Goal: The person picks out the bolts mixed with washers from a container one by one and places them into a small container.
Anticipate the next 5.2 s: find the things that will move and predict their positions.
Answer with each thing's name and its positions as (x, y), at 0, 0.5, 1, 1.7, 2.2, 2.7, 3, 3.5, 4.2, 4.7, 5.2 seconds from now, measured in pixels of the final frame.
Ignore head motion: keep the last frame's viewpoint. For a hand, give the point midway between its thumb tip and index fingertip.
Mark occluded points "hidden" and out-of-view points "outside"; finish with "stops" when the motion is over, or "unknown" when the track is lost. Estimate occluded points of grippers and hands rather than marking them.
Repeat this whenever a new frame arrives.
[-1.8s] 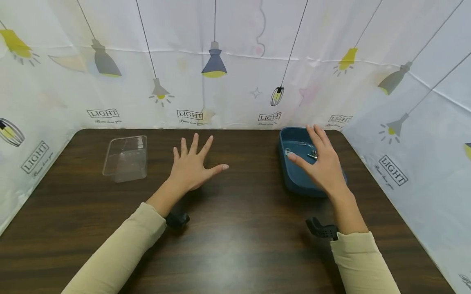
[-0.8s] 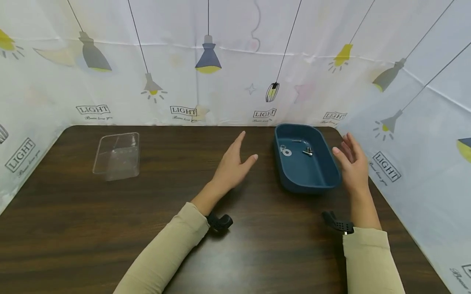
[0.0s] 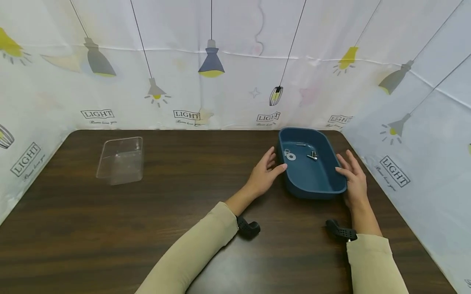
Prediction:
blue plastic tub: (312, 163) (312, 162) (310, 162) (303, 163) (287, 161) (262, 159) (247, 159) (226, 157) stops
left hand: (284, 155) (291, 155) (289, 156) (282, 155) (265, 154) (242, 153) (228, 153) (207, 152) (203, 149) (216, 132) (234, 141)
right hand: (344, 157) (341, 157) (337, 157) (330, 158) (314, 157) (291, 156) (277, 156) (257, 152) (253, 149) stops

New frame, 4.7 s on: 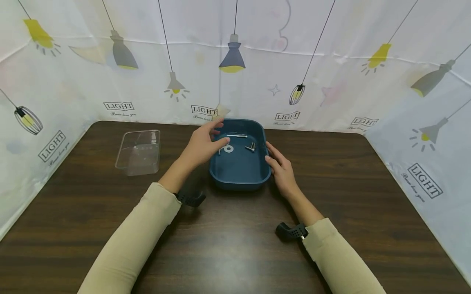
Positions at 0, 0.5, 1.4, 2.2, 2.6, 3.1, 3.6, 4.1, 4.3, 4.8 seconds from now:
thick silver bolt: (249, 149) (249, 149) (249, 149) (252, 152) (252, 150) (239, 139) (202, 131) (158, 128) (151, 132) (146, 145)
left hand: (234, 130) (252, 139) (258, 149) (257, 152) (257, 151) (243, 141) (207, 132) (166, 131) (158, 135) (153, 146)

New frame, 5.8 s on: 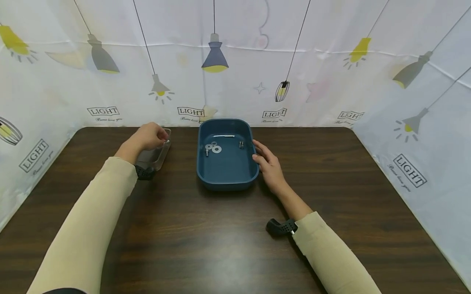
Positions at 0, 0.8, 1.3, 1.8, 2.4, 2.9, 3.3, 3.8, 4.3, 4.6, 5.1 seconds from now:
left hand: (172, 141) (168, 143) (169, 144) (169, 144) (174, 128) (209, 125) (229, 125) (234, 130) (236, 134) (236, 135) (240, 137)

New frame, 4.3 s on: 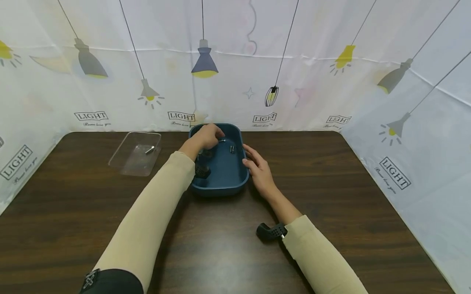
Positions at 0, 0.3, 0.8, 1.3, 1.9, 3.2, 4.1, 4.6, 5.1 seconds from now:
thin silver bolt: (222, 140) (222, 140) (224, 143) (225, 144) (225, 141) (199, 133) (147, 130) (148, 136) (149, 144)
left hand: (226, 138) (227, 139) (231, 141) (232, 142) (232, 141) (207, 134) (155, 132) (155, 139) (156, 144)

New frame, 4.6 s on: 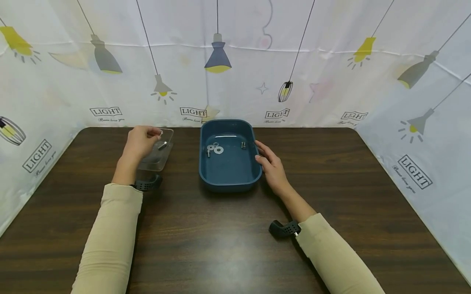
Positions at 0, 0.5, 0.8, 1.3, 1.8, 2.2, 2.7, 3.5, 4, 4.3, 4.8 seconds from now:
thin silver bolt: (161, 132) (162, 140) (160, 144) (160, 146) (160, 146) (161, 146) (161, 147) hidden hidden hidden hidden
left hand: (168, 135) (169, 140) (169, 142) (169, 144) (169, 145) (169, 146) (170, 146) (173, 132) (195, 129) (218, 124) (241, 126)

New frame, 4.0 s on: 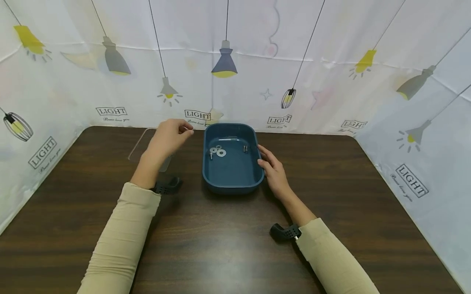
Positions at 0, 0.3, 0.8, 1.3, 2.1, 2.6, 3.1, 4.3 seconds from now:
short silver bolt: (244, 149) (244, 149) (244, 149) (244, 149) (244, 149) (245, 150) (240, 145) (194, 134)
left hand: (200, 131) (223, 127) (245, 130) (248, 142) (250, 149) (249, 149) (245, 147) (200, 136)

